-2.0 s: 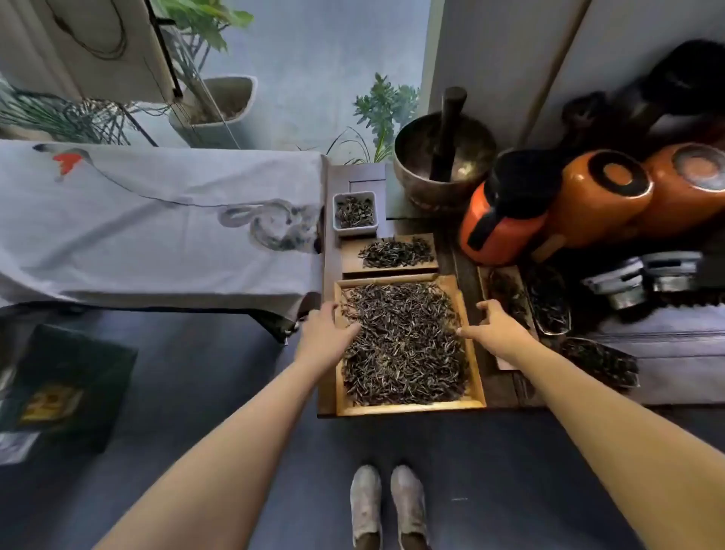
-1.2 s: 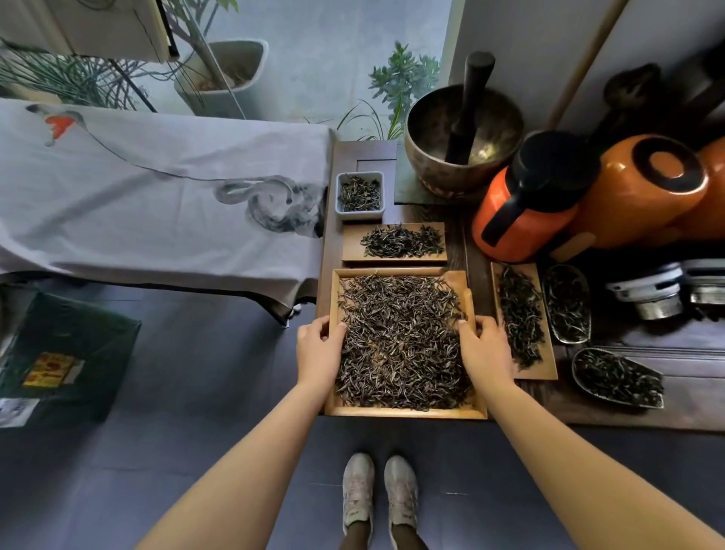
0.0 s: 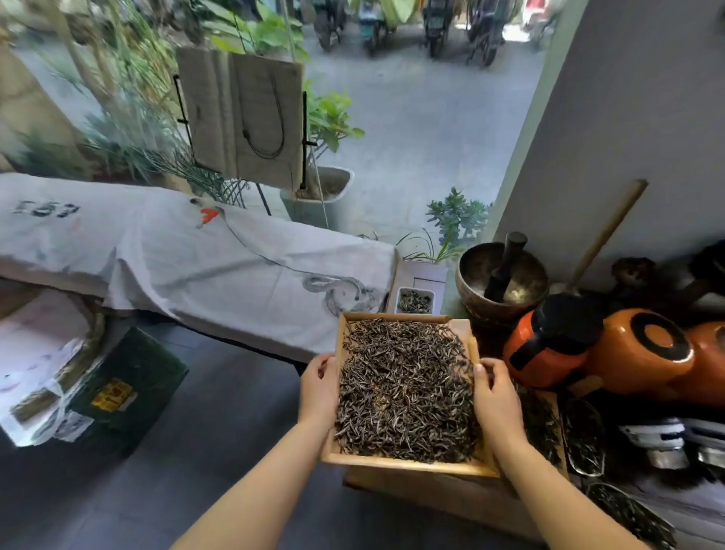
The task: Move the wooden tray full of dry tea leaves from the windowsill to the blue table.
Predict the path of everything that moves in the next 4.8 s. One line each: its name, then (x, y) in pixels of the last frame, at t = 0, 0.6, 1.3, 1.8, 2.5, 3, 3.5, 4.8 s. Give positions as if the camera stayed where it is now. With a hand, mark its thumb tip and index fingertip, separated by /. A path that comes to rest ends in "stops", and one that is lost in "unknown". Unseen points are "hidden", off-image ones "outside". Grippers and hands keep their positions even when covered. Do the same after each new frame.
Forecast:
square wooden tray with notched corner: (407, 391) (168, 341) outside outside hidden hidden hidden hidden
batch of brown dry tea leaves: (406, 391) (166, 342) outside outside hidden hidden hidden hidden
left hand: (331, 355)/(337, 352) (27, 348)/(60, 341) outside unknown
right hand: (478, 364)/(472, 365) (250, 261)/(258, 267) outside outside unknown

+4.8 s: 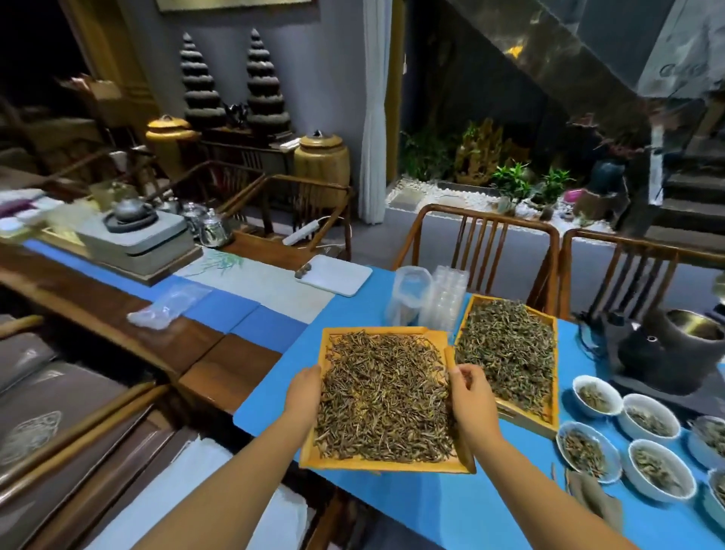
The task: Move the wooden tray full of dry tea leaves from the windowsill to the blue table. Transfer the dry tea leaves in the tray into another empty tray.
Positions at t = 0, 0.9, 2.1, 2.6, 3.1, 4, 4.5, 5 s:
square wooden tray with notched corner: (385, 397) (335, 411) (320, 440) (319, 431) stops
batch of brown dry tea leaves: (383, 397) (334, 411) (319, 437) (319, 424) (320, 421) (322, 421) (317, 416) (323, 421)
left hand: (318, 369)/(326, 376) (280, 390)/(290, 397) (260, 416)/(271, 423) (260, 410)/(275, 416) (264, 400)/(278, 408) stops
right hand: (454, 367)/(450, 373) (386, 382)/(385, 386) (351, 404)/(341, 390) (354, 400)/(341, 389) (360, 416)/(344, 403) (358, 386)/(347, 373) (338, 420)/(323, 405) (350, 404)/(337, 390)

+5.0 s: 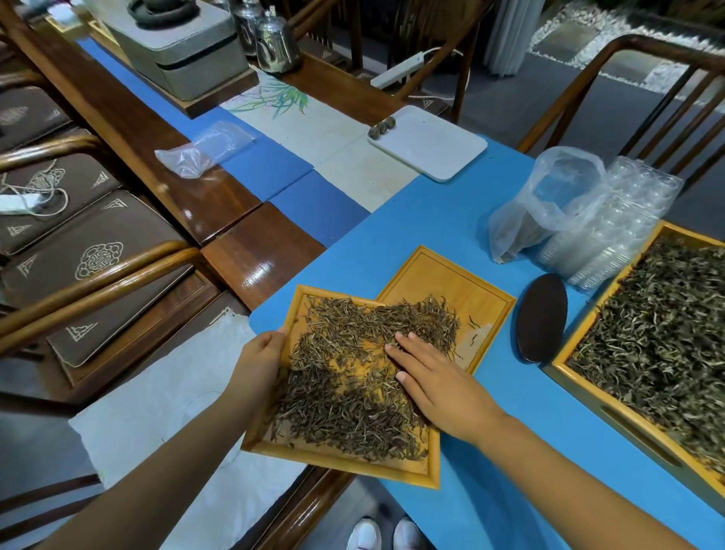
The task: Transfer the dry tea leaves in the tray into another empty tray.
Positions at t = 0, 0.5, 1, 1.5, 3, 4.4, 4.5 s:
square wooden tray with notched corner: (350, 382) (352, 380) (345, 387) (341, 398) (326, 393) (326, 409) (325, 409)
batch of brown dry tea leaves: (351, 379) (357, 377) (348, 381) (342, 393) (359, 380) (377, 374) (377, 373)
left hand: (282, 326)/(296, 343) (285, 324)/(299, 341) (275, 330)/(287, 341) (273, 339)/(288, 354) (260, 337)/(277, 354) (259, 347)/(274, 358) (259, 347)/(274, 359)
right hand: (397, 372)/(384, 339) (419, 339)/(411, 312) (377, 363)/(363, 332) (331, 371)/(318, 340) (347, 464)/(324, 423) (381, 388)/(374, 351) (385, 384)/(378, 349)

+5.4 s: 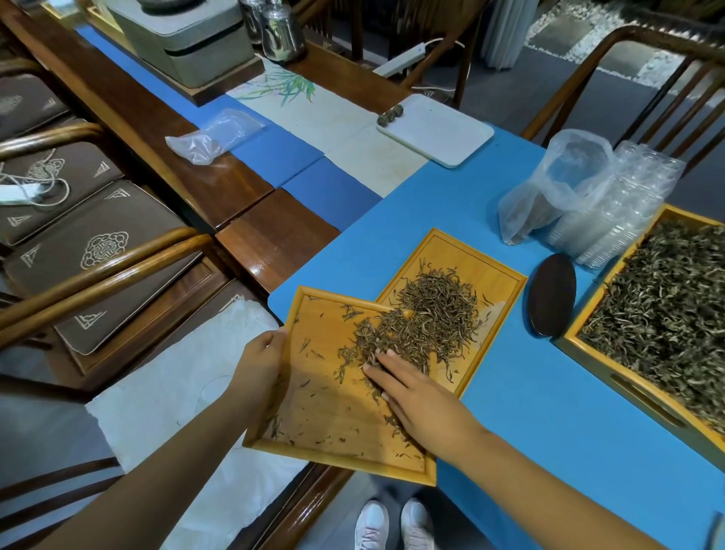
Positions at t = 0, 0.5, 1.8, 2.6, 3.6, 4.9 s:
square wooden tray with notched corner: (347, 381) (348, 386) (342, 395) (331, 390) (335, 384) (341, 371)
batch of brown dry tea leaves: (421, 320) (430, 314) (443, 305) stops
left hand: (287, 328)/(298, 350) (287, 330)/(300, 351) (279, 335)/(291, 358) (262, 330)/(277, 351) (268, 323)/(285, 347) (274, 314)/(286, 335)
right hand: (383, 389)/(363, 357) (418, 372)/(395, 335) (378, 361)/(359, 330) (408, 368)/(404, 330) (406, 401)/(399, 389) (444, 352)/(440, 345)

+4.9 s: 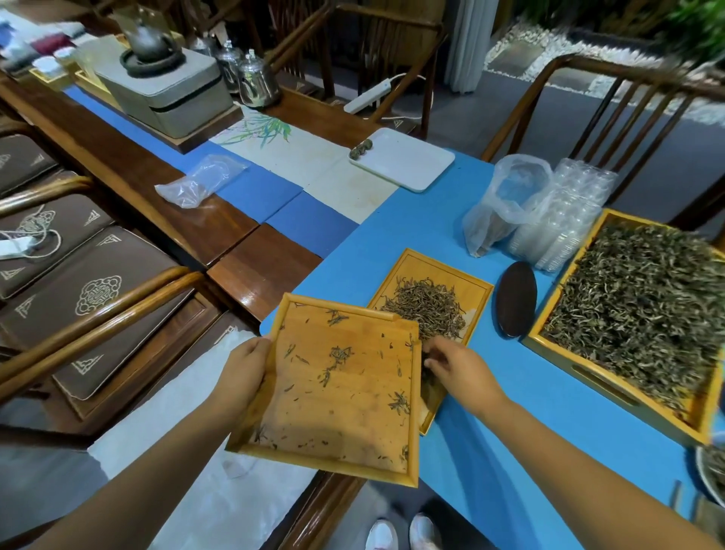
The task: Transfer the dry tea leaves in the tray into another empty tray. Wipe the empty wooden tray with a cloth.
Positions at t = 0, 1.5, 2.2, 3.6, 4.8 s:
square wooden tray with notched corner: (334, 383) (602, 447) (583, 436) (380, 324) (382, 331)
grey-brown cloth: (710, 517) outside outside (329, 335) (367, 309)
left hand: (271, 337)/(283, 355) (559, 352)/(565, 377) (546, 344)/(555, 365) (320, 285)/(336, 292) (318, 294)/(334, 302)
right hand: (426, 359)/(422, 352) outside outside (343, 344)/(316, 339) (376, 328)/(360, 303)

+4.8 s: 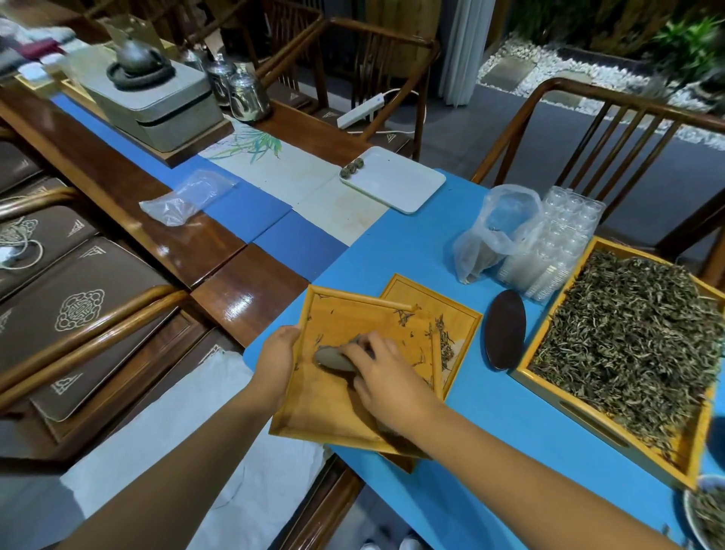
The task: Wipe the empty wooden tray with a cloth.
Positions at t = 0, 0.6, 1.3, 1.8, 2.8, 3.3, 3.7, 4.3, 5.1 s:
square wooden tray with notched corner: (362, 367) (373, 374) (368, 378) (351, 384) (335, 389) (354, 381) (344, 387) (340, 386) (323, 407)
grey-brown cloth: (342, 359) (320, 351) (324, 363) (376, 362) (413, 373) (296, 438) (403, 397) (406, 465) (420, 394)
left hand: (297, 330)/(313, 337) (303, 336)/(320, 343) (298, 341)/(316, 349) (281, 345)/(296, 353) (266, 349)/(280, 357) (284, 342)/(297, 351) (277, 343)/(291, 353) (273, 344)/(289, 351) (261, 354)/(274, 365)
right hand: (355, 369)/(339, 343) (336, 357)/(320, 340) (327, 328)/(311, 305) (378, 331)/(363, 306) (400, 328)/(387, 305) (315, 436)/(288, 411) (394, 375)/(376, 352) (399, 449)/(375, 432) (411, 368)/(399, 349)

